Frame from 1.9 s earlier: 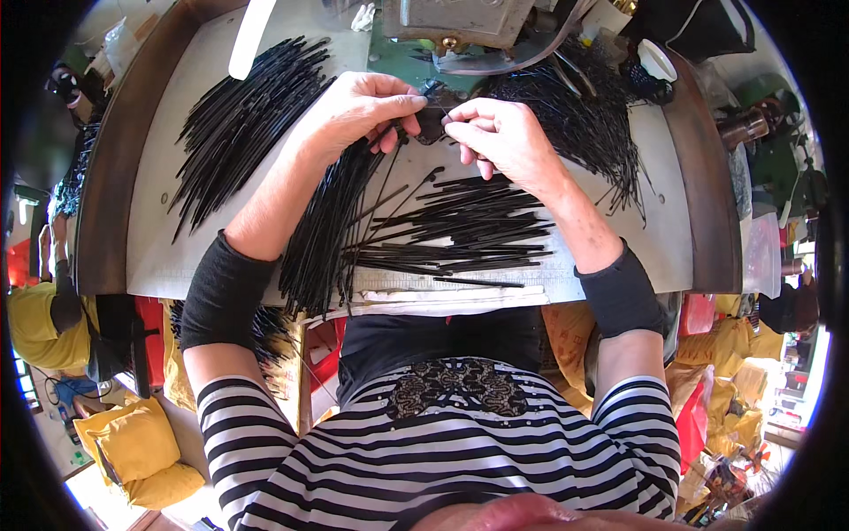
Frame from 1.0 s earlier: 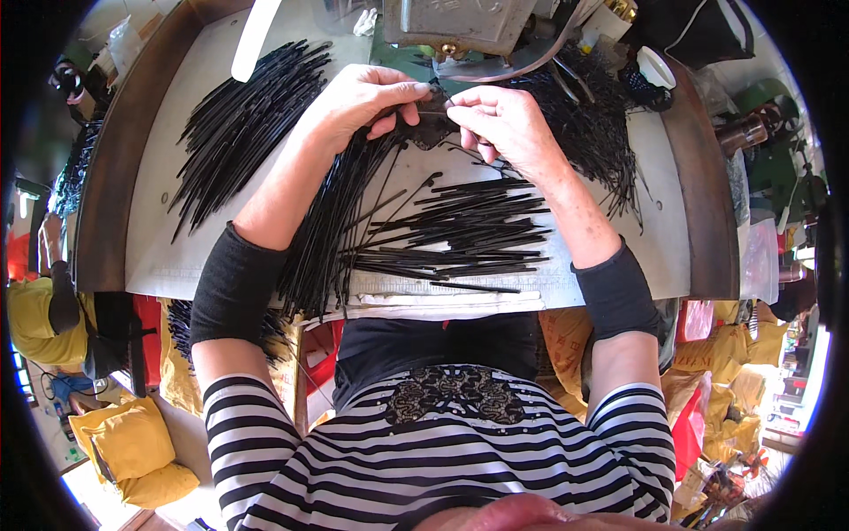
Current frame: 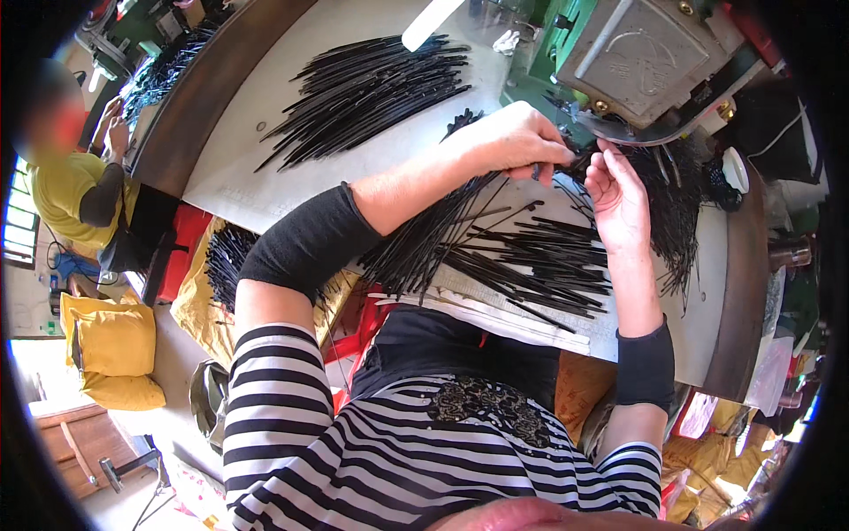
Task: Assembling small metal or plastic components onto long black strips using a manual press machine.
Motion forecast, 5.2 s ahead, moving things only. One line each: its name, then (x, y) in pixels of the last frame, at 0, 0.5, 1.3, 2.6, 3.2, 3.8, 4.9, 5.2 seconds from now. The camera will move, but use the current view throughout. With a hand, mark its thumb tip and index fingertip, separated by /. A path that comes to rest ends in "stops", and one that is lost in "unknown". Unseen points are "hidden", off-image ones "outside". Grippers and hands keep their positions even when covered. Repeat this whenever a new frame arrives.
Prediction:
short black strut with thin wire link: (578, 162) (560, 185) (562, 218) (586, 221) (559, 221) (571, 185) (578, 130) (577, 131)
long black channel strip: hidden (367, 91) (495, 133) (516, 143) (532, 154) (554, 166) (564, 122) (564, 123)
left hand: (572, 159)/(561, 166) (383, 91)/(377, 79) (540, 137)/(535, 122) (556, 137)/(542, 144) (566, 158)/(551, 166) (554, 179)/(533, 188) (533, 112)/(526, 125) (533, 113)/(527, 127)
right hand: (614, 156)/(599, 143) (616, 152)/(598, 145) (550, 179)/(537, 167) (568, 166)/(547, 159) (554, 228)/(532, 230) (579, 179)/(566, 172) (614, 146)/(601, 141) (616, 146)/(601, 140)

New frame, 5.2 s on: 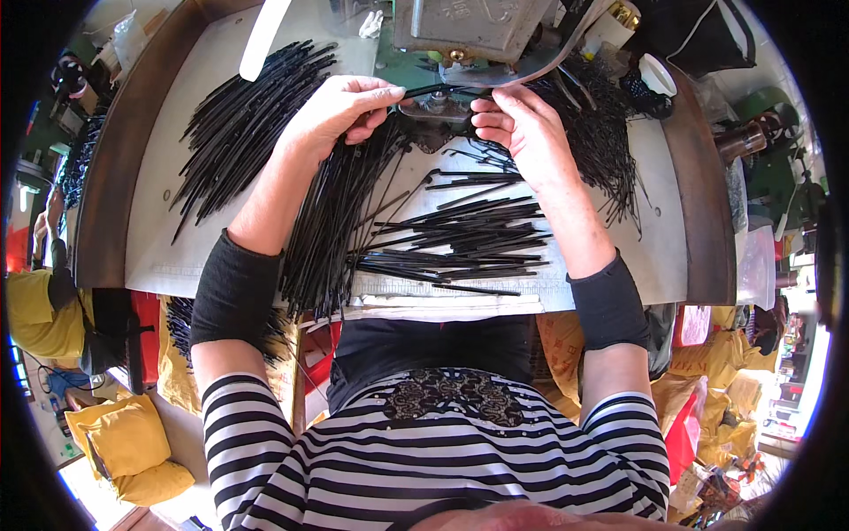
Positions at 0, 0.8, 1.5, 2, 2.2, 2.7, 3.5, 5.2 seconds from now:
short black strut with thin wire link: (458, 90) (465, 92) (464, 121) (468, 181) (467, 182) (462, 185) (464, 184) (469, 192)
long black channel strip: (440, 88) (452, 92) (467, 123) (468, 179) (467, 180) (462, 183) (464, 181) (478, 173)
thin black rib with end fitting: hidden hidden (345, 207) (370, 184) (378, 176) (386, 175) (386, 175) (385, 190)
left hand: (403, 90)/(405, 105) (405, 88)/(407, 101) (359, 146)/(343, 141) (403, 96)/(398, 104) (420, 87)/(422, 91) (428, 93)/(431, 84) (436, 92)/(438, 83) (438, 92)/(434, 119)
right hand: (506, 91)/(489, 90) (516, 90)/(509, 76) (475, 147)/(472, 132) (458, 164)/(446, 172) (459, 164)/(443, 147) (451, 160)/(437, 146) (454, 154)/(439, 142) (445, 123)/(439, 126)

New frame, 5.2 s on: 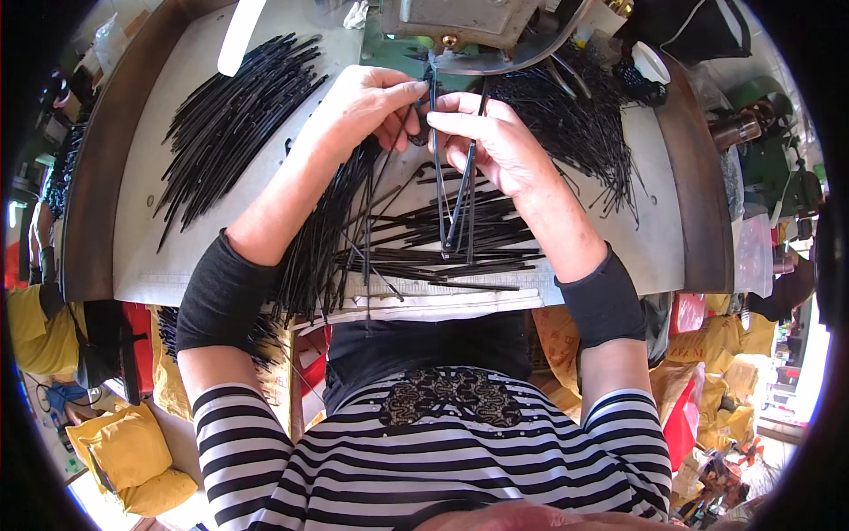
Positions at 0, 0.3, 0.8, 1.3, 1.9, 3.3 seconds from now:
short black strut with thin wire link: (463, 186) (459, 186) (459, 189) (498, 127) (567, 173) hidden
long black channel strip: (472, 166) (469, 172) (466, 189) (499, 134) (563, 167) hidden
thin black rib with end fitting: (375, 186) (372, 186) (424, 209) (427, 212) (368, 225) hidden
left hand: (428, 83)/(424, 110) (428, 85)/(421, 112) (440, 87)/(421, 117) (429, 143)/(420, 137) (388, 161)/(390, 147) (386, 200)/(378, 193)
right hand: (437, 115)/(430, 117) (437, 115)/(427, 119) (445, 103)/(439, 119) (504, 81)/(486, 88) (541, 101)/(520, 103) (520, 138)/(521, 114)

